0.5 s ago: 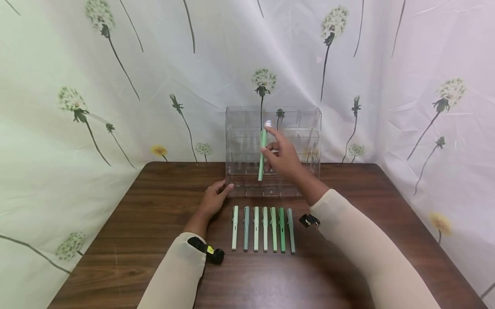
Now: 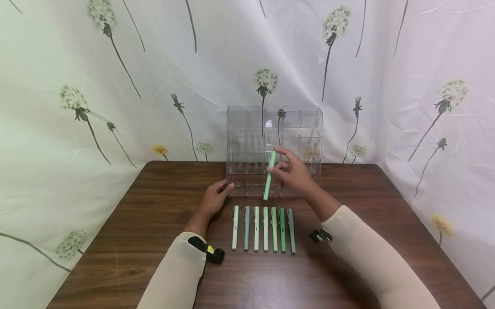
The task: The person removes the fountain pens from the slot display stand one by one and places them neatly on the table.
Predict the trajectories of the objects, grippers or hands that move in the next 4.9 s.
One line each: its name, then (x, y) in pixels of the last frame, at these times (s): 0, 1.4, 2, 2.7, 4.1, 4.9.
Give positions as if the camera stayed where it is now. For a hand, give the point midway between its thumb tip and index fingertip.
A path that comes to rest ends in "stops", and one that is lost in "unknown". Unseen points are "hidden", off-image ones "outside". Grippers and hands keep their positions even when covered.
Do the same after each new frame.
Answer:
light green fountain pen: (269, 175) (301, 212) (305, 225) (304, 227) (303, 231) (302, 231)
right hand: (260, 158) (290, 196) (292, 209) (292, 213) (291, 217) (290, 217)

